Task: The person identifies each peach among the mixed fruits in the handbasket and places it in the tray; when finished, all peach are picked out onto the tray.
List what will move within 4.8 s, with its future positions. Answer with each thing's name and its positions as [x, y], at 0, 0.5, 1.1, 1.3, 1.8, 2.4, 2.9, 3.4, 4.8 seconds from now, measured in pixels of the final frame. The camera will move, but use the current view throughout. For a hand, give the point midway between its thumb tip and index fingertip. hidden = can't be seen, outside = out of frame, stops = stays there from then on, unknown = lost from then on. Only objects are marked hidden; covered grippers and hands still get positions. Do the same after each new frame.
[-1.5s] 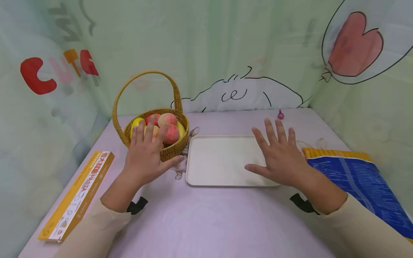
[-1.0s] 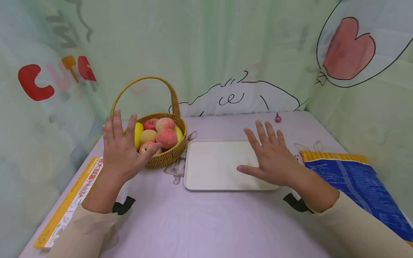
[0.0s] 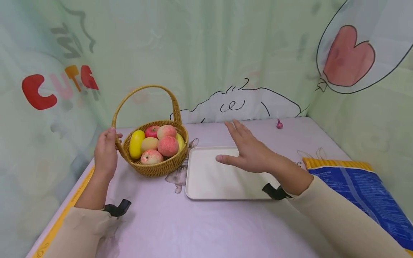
deep pink peach: [168, 146] [168, 146] [168, 146] [168, 146] [166, 146] [165, 143] [173, 134] [190, 131] [196, 151]
left hand: [124, 129] [128, 134] stops
right hand: [232, 139] [210, 130] [185, 134] [179, 133] [175, 142] [174, 143] [181, 132] [199, 129] [207, 142]

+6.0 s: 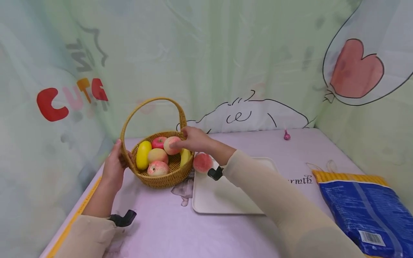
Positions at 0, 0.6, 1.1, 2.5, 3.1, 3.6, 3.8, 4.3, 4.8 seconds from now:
cream and pink peach: [172, 145] [172, 145] [171, 145] [173, 141] [177, 140] [186, 139] [193, 140] [207, 143] [215, 150]
right hand: [186, 138] [181, 137] [178, 143] [184, 142] [186, 142] [196, 139] [201, 140] [215, 142] [223, 149]

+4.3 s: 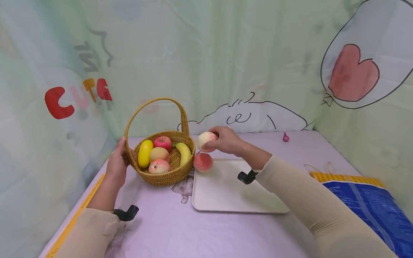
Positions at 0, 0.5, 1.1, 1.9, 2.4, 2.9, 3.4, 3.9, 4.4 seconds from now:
cream and pink peach: [207, 142] [215, 149] [224, 153] [225, 161] [221, 170] stops
right hand: [215, 141] [223, 149] [232, 151] [233, 158] [232, 153] [228, 148] [219, 142] [197, 138] [178, 139]

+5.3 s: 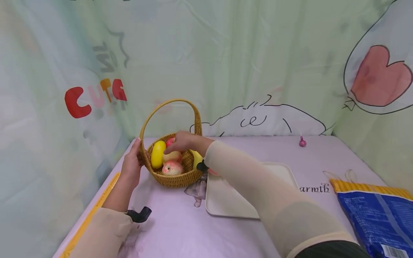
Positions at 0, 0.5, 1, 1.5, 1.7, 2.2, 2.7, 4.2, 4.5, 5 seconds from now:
yellow peach: [172, 156] [172, 156] [174, 155] [174, 155] [172, 153] [173, 148] [176, 145] [214, 175] [215, 186] [218, 191]
right hand: [181, 150] [178, 149] [176, 156] [178, 156] [179, 153] [181, 146] [185, 145] [225, 173] [226, 185] [227, 189]

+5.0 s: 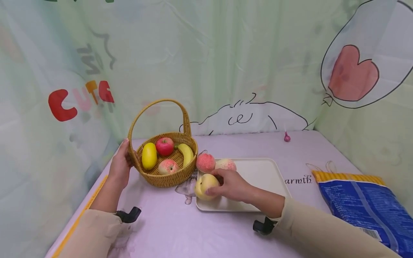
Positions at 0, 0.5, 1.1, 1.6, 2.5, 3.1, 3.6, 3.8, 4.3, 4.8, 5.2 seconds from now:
cream and pink peach with stem: [168, 168] [168, 168] [168, 168] [168, 168] [168, 168] [168, 168] [166, 166] [166, 166] [166, 164] [170, 154] [183, 152]
right hand: [216, 185] [218, 180] [209, 164] [200, 159] [175, 150] [175, 160] [174, 170] [175, 169] [176, 167] [178, 155] [190, 151]

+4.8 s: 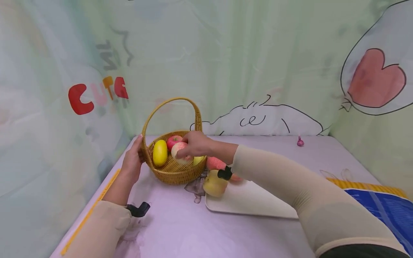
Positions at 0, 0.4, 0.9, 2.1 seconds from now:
cream and pink peach with stem: [182, 153] [195, 151] [209, 153] [240, 182]
right hand: [189, 154] [201, 151] [217, 153] [249, 179]

